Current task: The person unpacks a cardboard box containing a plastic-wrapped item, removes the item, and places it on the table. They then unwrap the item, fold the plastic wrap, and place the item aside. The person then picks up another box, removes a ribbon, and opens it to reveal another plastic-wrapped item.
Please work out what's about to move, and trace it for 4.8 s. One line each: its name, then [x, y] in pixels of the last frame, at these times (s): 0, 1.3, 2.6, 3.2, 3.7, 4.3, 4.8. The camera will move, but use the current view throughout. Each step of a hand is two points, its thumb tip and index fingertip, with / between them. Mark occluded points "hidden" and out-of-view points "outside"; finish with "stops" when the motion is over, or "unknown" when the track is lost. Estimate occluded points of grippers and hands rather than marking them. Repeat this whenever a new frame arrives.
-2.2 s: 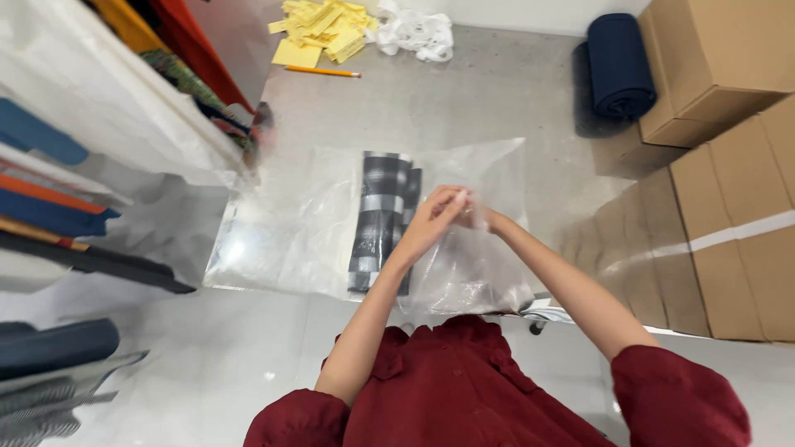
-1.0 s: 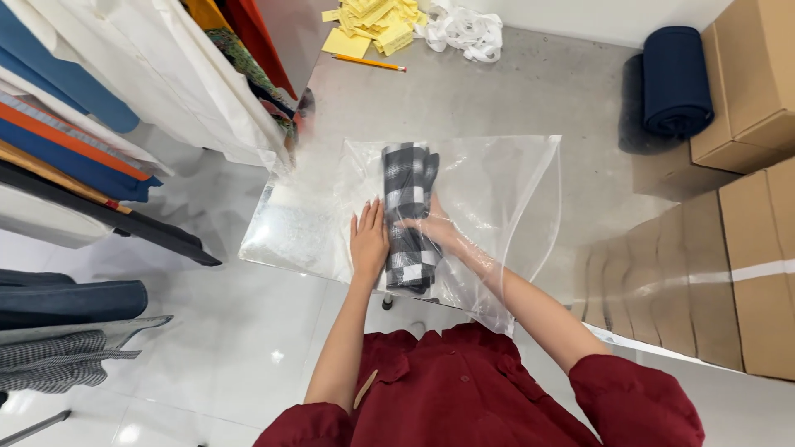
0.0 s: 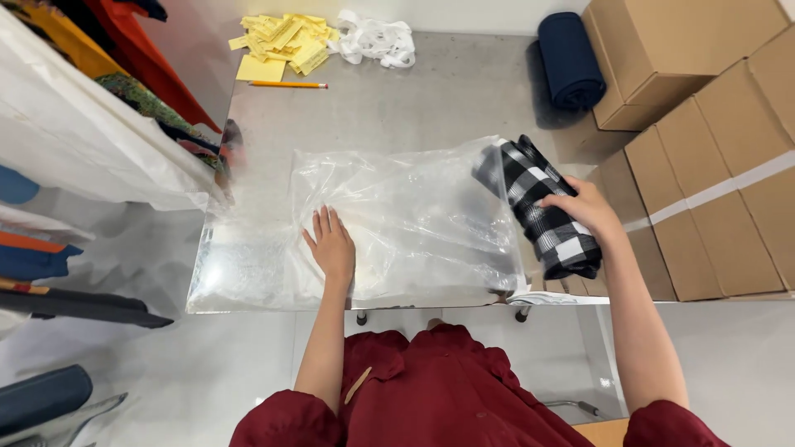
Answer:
rolled black-and-white plaid cloth: [542, 206] [504, 116] [516, 62] stops
clear plastic bag: [404, 226] [362, 243] [362, 243] [380, 235] [389, 235] [398, 234] [396, 228]
left hand: [339, 224]/[333, 210] [526, 91]/[506, 103] [493, 83]/[482, 84] [423, 147]/[419, 125] [332, 153]/[317, 143] [338, 167]/[322, 151] [393, 229]/[381, 208]
right hand: [534, 207]/[544, 184] [534, 97]/[516, 120] [531, 127]/[550, 125] [424, 143]/[420, 138] [446, 166]/[448, 146] [435, 218]/[439, 197] [403, 243]/[396, 220]

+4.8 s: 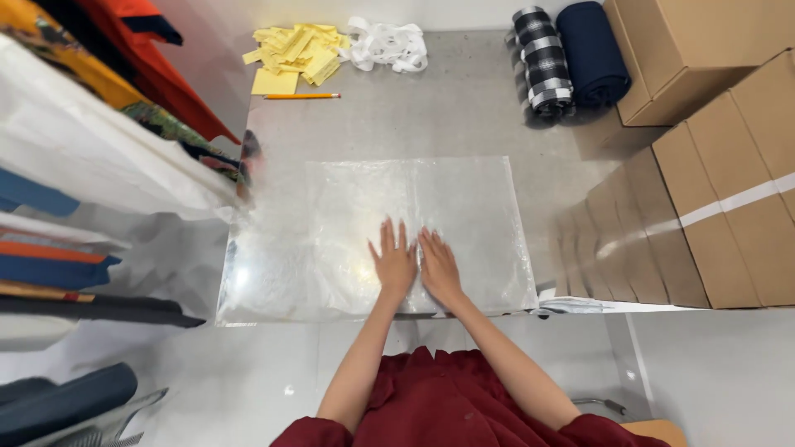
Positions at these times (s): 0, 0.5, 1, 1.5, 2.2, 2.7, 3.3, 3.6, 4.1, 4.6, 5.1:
clear plastic bag: [417, 236] [412, 230] [410, 231] [411, 234] [416, 238] [401, 232] [397, 228] [397, 228] [389, 224] [390, 221] [374, 236]
left hand: [415, 244]/[402, 222] [318, 267]/[302, 252] [316, 271]/[303, 254] [409, 227]/[400, 202] [333, 173]/[318, 161] [478, 273]/[476, 251] [510, 260]/[515, 272] [515, 263]/[522, 277] [476, 288]/[480, 294] [462, 277]/[469, 282] [371, 271]/[383, 278]
right hand: [425, 258]/[417, 235] [451, 259]/[453, 241] [477, 277]/[481, 253] [485, 252]/[492, 232] [505, 243]/[505, 230] [525, 291]/[530, 287] [510, 255]/[508, 263] [509, 236]/[511, 242] [488, 147]/[495, 148] [500, 173]/[495, 183] [413, 227]/[416, 227]

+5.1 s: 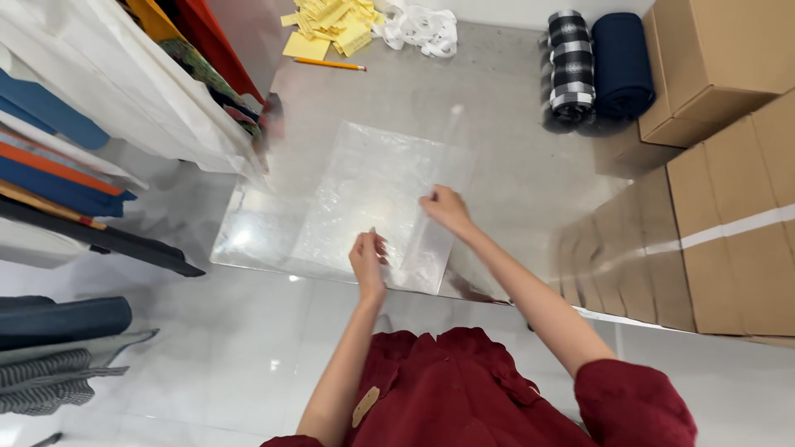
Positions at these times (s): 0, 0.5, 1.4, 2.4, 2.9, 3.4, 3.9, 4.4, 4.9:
clear plastic bag: [383, 205] [372, 195] [376, 193] [346, 196] [294, 200] [294, 191] [279, 187] stops
left hand: [374, 232]/[384, 242] [340, 187]/[327, 188] [322, 187]/[321, 189] [290, 190]/[287, 191] [237, 196]/[236, 197] [234, 191]/[226, 189] [351, 220]/[333, 195] [339, 228]/[339, 209] [390, 156]/[396, 155]
right hand: [422, 200]/[425, 203] [344, 192]/[346, 184] [406, 176]/[423, 160] [404, 215]/[415, 197] [405, 218]/[409, 200] [402, 217]/[408, 200] [405, 217]/[407, 198] [407, 217]/[408, 200] [532, 204]/[526, 194]

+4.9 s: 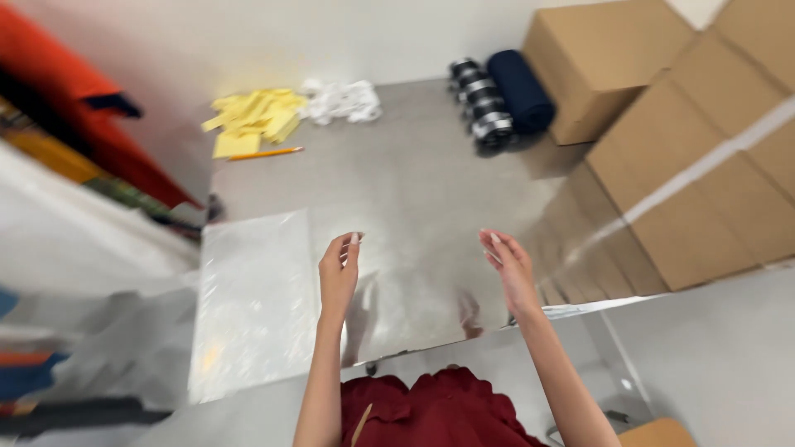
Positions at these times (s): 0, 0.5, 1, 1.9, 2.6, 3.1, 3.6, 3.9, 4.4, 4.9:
flat brown cardboard box: hidden outside outside outside [708, 68] [445, 163] [430, 224] [451, 220] [464, 223] [464, 223]
yellow paper note: hidden outside outside outside outside outside outside outside outside [494, 190]
left hand: [357, 236]/[362, 232] [594, 147]/[594, 152] outside outside [605, 83]/[588, 82] [400, 204]/[379, 229] [418, 253]/[381, 287] [471, 250]/[427, 286] [456, 301]/[444, 315] [448, 292]/[450, 283]
right hand: [494, 238]/[486, 231] [794, 205]/outside outside outside outside [562, 208]/[539, 212] [534, 250]/[520, 252] [552, 228]/[538, 231] [550, 214]/[553, 197] [502, 210]/[491, 191]

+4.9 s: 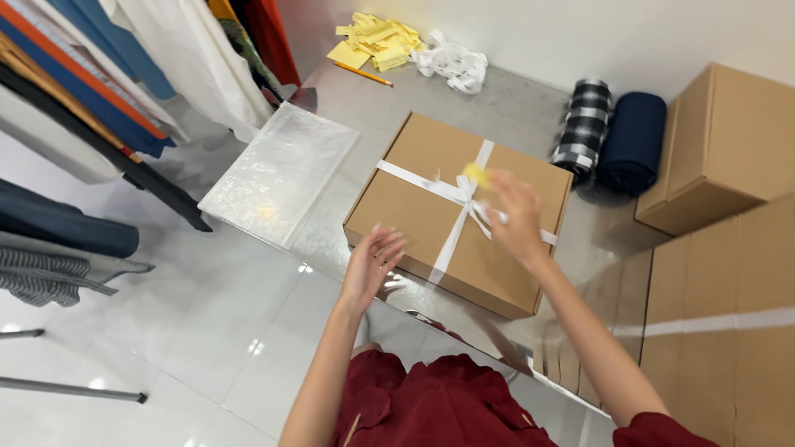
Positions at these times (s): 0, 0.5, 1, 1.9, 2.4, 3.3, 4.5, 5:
yellow paper note: [477, 175] [386, 134] hidden hidden hidden hidden hidden hidden
white ribbon: [466, 199] [466, 199] [466, 199] [473, 235] [469, 221] [468, 216] [470, 198] [471, 251]
left hand: [378, 229]/[392, 229] [365, 133]/[366, 134] [380, 52]/[377, 56] [447, 204]/[448, 188] [438, 196]/[435, 200] [458, 239]/[443, 236] [415, 157]/[400, 166] [377, 184]/[359, 200]
right hand: [487, 207]/[487, 183] [437, 155]/[444, 124] [456, 132]/[458, 126] [474, 212]/[483, 202] [473, 214]/[480, 217] [467, 186]/[485, 192] [536, 215]/[543, 234] [557, 269]/[553, 281]

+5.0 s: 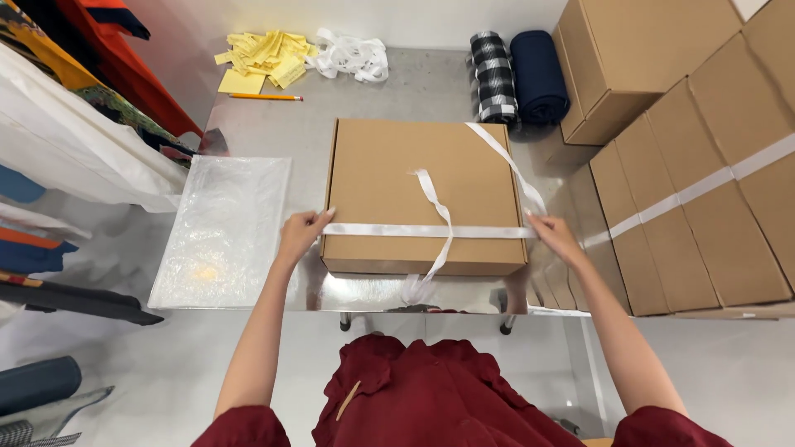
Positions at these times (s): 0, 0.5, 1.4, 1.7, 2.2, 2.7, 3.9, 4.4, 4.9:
white ribbon: [441, 231] [437, 290] [449, 324] [454, 321] [427, 322] [406, 356] [385, 333] [397, 240] [408, 187]
left hand: [334, 210]/[321, 233] [328, 269]/[329, 295] [449, 296]/[458, 316] [456, 322]/[453, 331] [423, 314]/[427, 318] [413, 308]/[408, 315] [420, 297]/[418, 302] [399, 194]/[407, 195] [410, 159]/[406, 160]
right hand: [528, 219]/[528, 230] [536, 276]/[536, 288] [440, 388]/[441, 400] [489, 335]/[484, 330] [442, 292]/[440, 295] [428, 354]/[423, 337] [419, 307]/[421, 270] [376, 245]/[389, 247] [388, 196]/[404, 195]

